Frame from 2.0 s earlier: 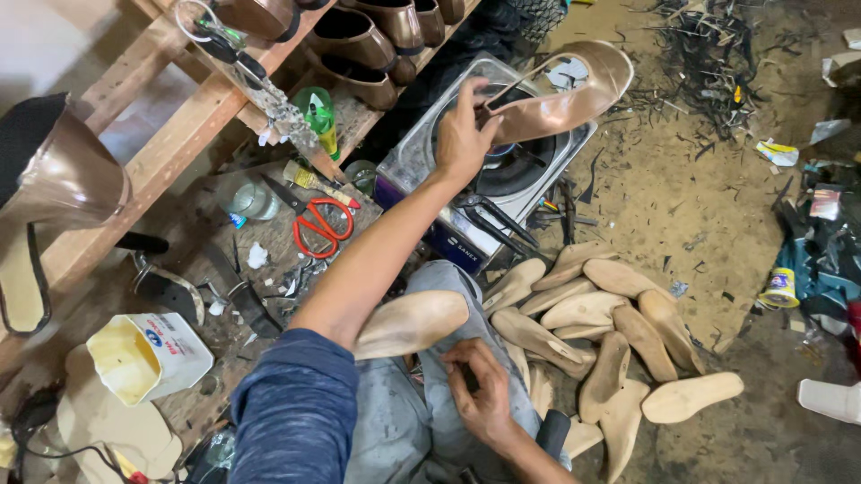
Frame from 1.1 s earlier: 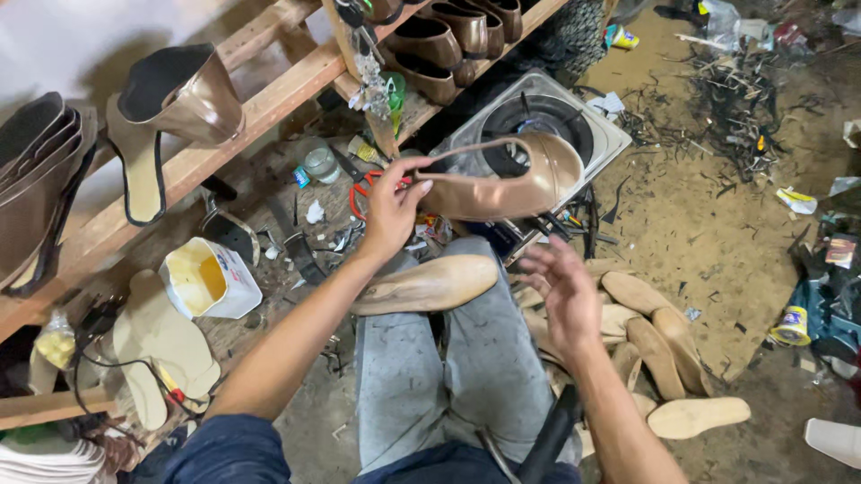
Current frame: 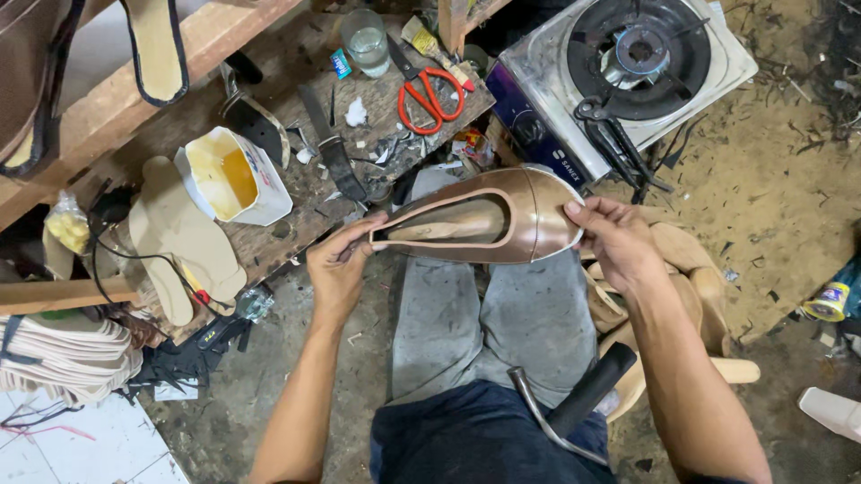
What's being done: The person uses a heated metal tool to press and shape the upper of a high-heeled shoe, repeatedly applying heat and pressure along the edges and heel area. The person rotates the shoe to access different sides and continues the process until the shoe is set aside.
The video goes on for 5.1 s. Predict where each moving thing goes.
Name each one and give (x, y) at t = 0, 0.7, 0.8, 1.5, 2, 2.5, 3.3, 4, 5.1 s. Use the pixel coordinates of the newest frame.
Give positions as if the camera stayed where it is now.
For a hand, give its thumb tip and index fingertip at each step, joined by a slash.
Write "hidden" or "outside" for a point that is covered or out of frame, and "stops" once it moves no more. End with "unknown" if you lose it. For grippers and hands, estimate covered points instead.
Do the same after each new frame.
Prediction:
bronze leather shoe upper: (484, 219) (486, 231) (489, 229) (511, 242) (520, 236) (528, 244) (532, 252) (515, 255) (510, 179)
wooden shoe last: (455, 225) (455, 225) (455, 225) (498, 247) (519, 247) (528, 255) (529, 260) (492, 264) (489, 174)
left hand: (374, 241)/(378, 222) (372, 262)/(378, 239) (379, 261)/(383, 240) (410, 269)/(416, 241) (436, 276)/(435, 244) (447, 288)/(446, 252) (445, 297)/(445, 262) (405, 288)/(411, 261) (503, 188)/(500, 138)
right hand: (574, 207)/(573, 212) (569, 218)/(577, 223) (574, 219)/(584, 225) (604, 230)/(604, 232) (613, 224)/(613, 225) (620, 228)/(620, 229) (627, 234)/(628, 236) (603, 246)/(609, 248) (606, 143)/(611, 144)

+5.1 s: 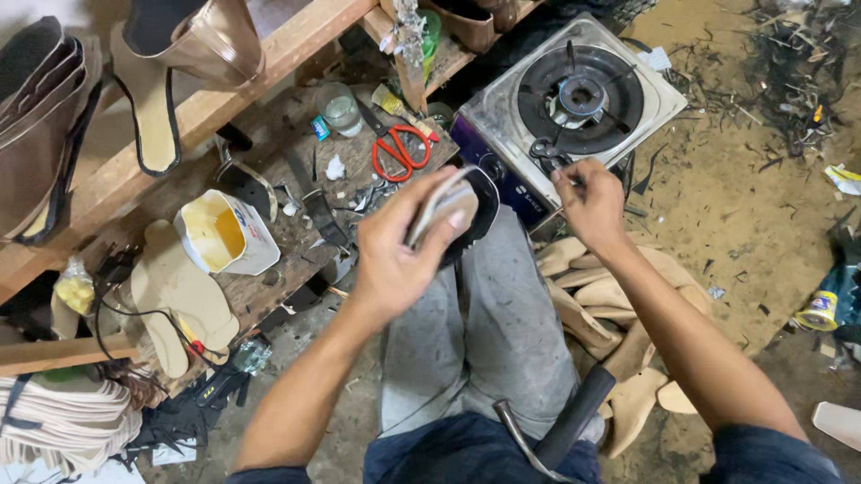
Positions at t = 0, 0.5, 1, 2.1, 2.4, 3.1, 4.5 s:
bronze leather shoe upper: (457, 212) (439, 201) (476, 218) (478, 240) (454, 208) (450, 209) (461, 306)
wooden shoe last: (448, 211) (432, 203) (469, 220) (472, 247) (449, 213) (444, 214) (459, 305)
black metal lasting pincers: (558, 167) (589, 147) (620, 242) (528, 265) (487, 209) (472, 209) (485, 260)
left hand: (452, 221)/(444, 179) (429, 180)/(421, 147) (480, 221)/(477, 183) (481, 248)/(499, 204) (459, 210)/(463, 153) (447, 189)/(457, 151) (467, 275)/(466, 236)
right hand: (556, 176)/(562, 177) (593, 144)/(602, 151) (608, 266)/(597, 248) (516, 284)/(531, 268) (481, 236)/(498, 228) (474, 235)/(495, 217) (505, 279)/(506, 280)

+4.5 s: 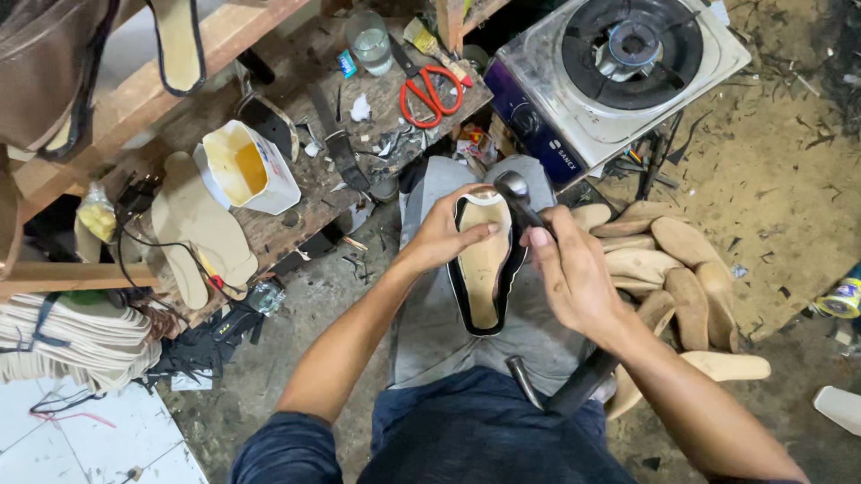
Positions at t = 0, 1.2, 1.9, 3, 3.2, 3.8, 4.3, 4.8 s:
bronze leather shoe upper: (486, 262) (520, 251) (467, 187) (504, 342) (501, 340) (488, 204) (476, 219) (479, 203)
wooden shoe last: (483, 261) (499, 245) (468, 179) (504, 376) (499, 372) (485, 196) (457, 199) (460, 187)
black metal lasting pincers: (525, 212) hidden (559, 386) (559, 386) (559, 386) (507, 337) (542, 261) (541, 228)
left hand: (495, 231)/(497, 191) (460, 191)/(449, 131) (435, 175)/(446, 160) (462, 314)/(485, 305) (448, 314)/(529, 313) (517, 203)/(501, 154) (508, 228)/(514, 194) (502, 211)/(514, 175)
right hand: (541, 235)/(540, 237) (581, 305)/(552, 275) (551, 258)/(544, 229) (553, 317)/(552, 312) (541, 306)/(539, 306) (502, 339)/(506, 335) (534, 280)/(529, 261) (529, 240)/(545, 233)

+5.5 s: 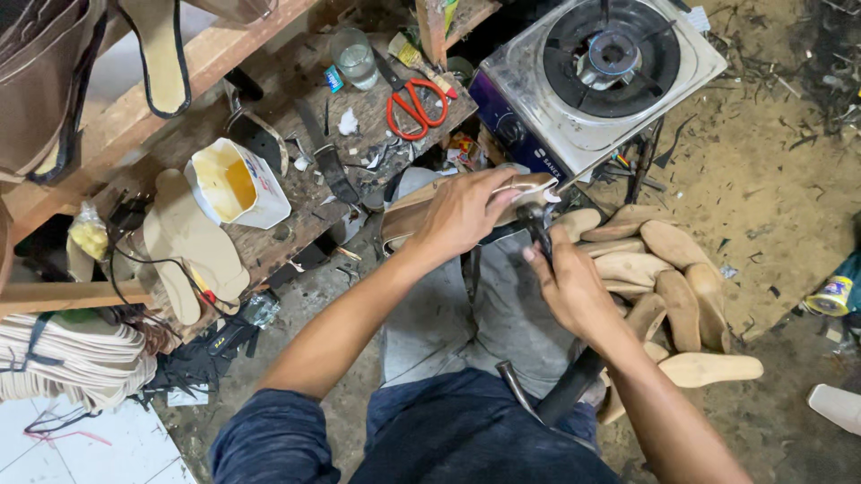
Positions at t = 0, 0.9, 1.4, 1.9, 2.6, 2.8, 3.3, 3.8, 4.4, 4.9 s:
bronze leather shoe upper: (464, 207) (464, 190) (479, 214) (472, 198) (475, 196) (471, 194) (488, 222) (454, 214) (591, 181) (706, 7)
wooden shoe last: (451, 199) (458, 192) (471, 191) (469, 184) (472, 184) (469, 184) (481, 198) (463, 231) (576, 170) (687, 21)
black metal lasting pincers: (538, 234) (530, 270) (468, 295) (439, 248) (458, 249) (453, 253) (442, 356) stops
left hand: (516, 195)/(517, 171) (425, 205)/(396, 176) (422, 263)/(425, 232) (413, 229)/(413, 196) (428, 222)/(422, 191) (427, 246)/(423, 191) (417, 259)/(423, 218) (441, 250)/(443, 213) (487, 333)/(489, 295) (466, 300)/(479, 285)
right hand: (528, 253)/(546, 242) (510, 250)/(512, 259) (465, 301)/(464, 288) (442, 262)/(456, 253) (463, 264)/(479, 255) (456, 267)/(468, 258) (532, 260)/(551, 231) (479, 310)/(504, 269) (610, 215)/(615, 191) (694, 53)/(675, 31)

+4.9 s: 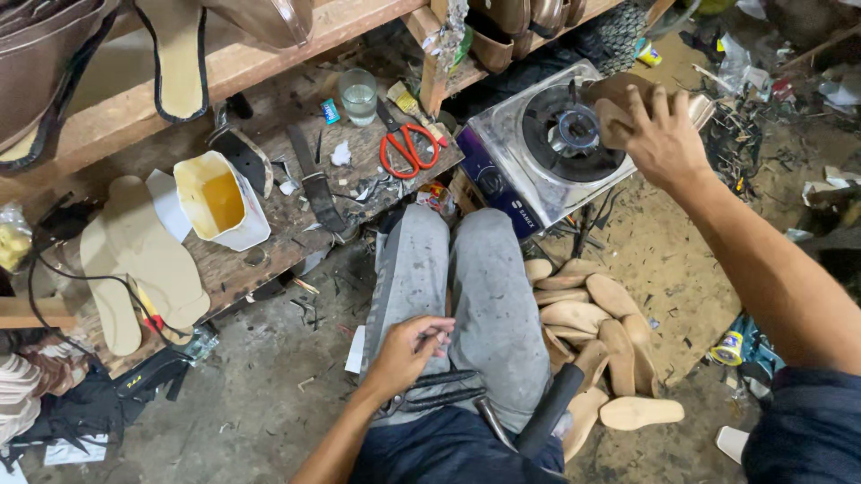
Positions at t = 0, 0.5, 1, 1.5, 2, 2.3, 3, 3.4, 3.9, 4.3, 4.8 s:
bronze leather shoe upper: (646, 110) (635, 126) (618, 124) (464, 263) (499, 239) (506, 239) (503, 245) stops
wooden shoe last: (632, 118) (635, 119) (621, 118) (455, 270) (481, 241) stops
black metal lasting pincers: (430, 391) (430, 391) (430, 391) (430, 391) (425, 408) (563, 328) (612, 223) (614, 289) (630, 284) (571, 271) (577, 265)
left hand: (440, 337)/(452, 324) (429, 332)/(441, 319) (426, 329)/(436, 316) (439, 224)/(442, 208) (524, 235)/(525, 187) (530, 228)/(524, 190) (514, 237)/(528, 206) (514, 244)/(527, 208) (518, 251)/(528, 217) (515, 258)/(533, 202) (519, 256)/(539, 204)
right hand: (637, 143)/(623, 124) (655, 94)/(653, 102) (630, 138)/(645, 110) (509, 289)/(476, 285) (399, 416)/(399, 391) (517, 356)/(490, 330) (542, 236)/(558, 232) (555, 310)/(549, 308) (569, 274)/(548, 281) (526, 276)/(507, 281) (531, 274)/(534, 283)

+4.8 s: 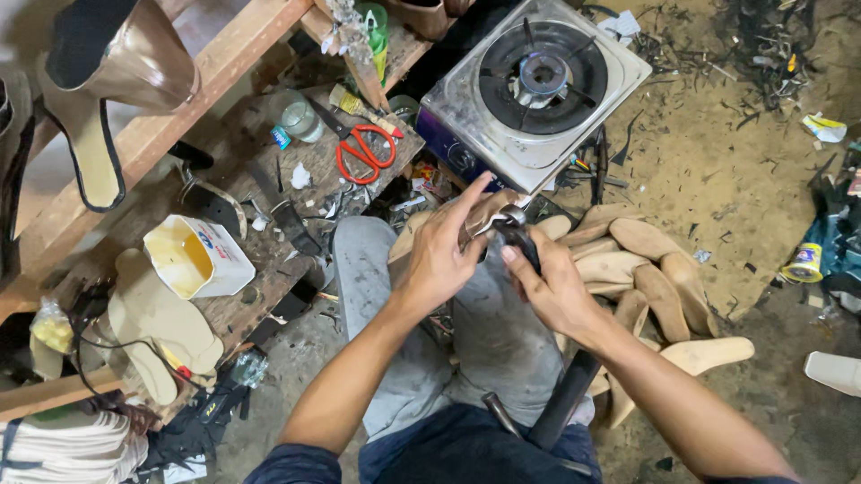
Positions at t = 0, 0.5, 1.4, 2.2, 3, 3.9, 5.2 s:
bronze leather shoe upper: (468, 231) (459, 226) (456, 230) (476, 238) (459, 248) (461, 250) (459, 257)
wooden shoe last: (441, 237) (439, 236) (434, 238) (449, 245) (438, 251) (445, 254) (449, 263)
black metal lasting pincers: (518, 245) (510, 228) (499, 224) (541, 242) (515, 230) (526, 226) (523, 234)
left hand: (485, 236)/(486, 178) (479, 229)/(485, 176) (466, 232)/(478, 176) (480, 231)/(494, 188) (477, 217)/(484, 186) (477, 216)/(486, 187) (481, 222)/(490, 191)
right hand: (504, 251)/(514, 258) (493, 238)/(503, 227) (520, 253)/(523, 237) (559, 271)/(553, 251) (529, 249)/(531, 235) stops

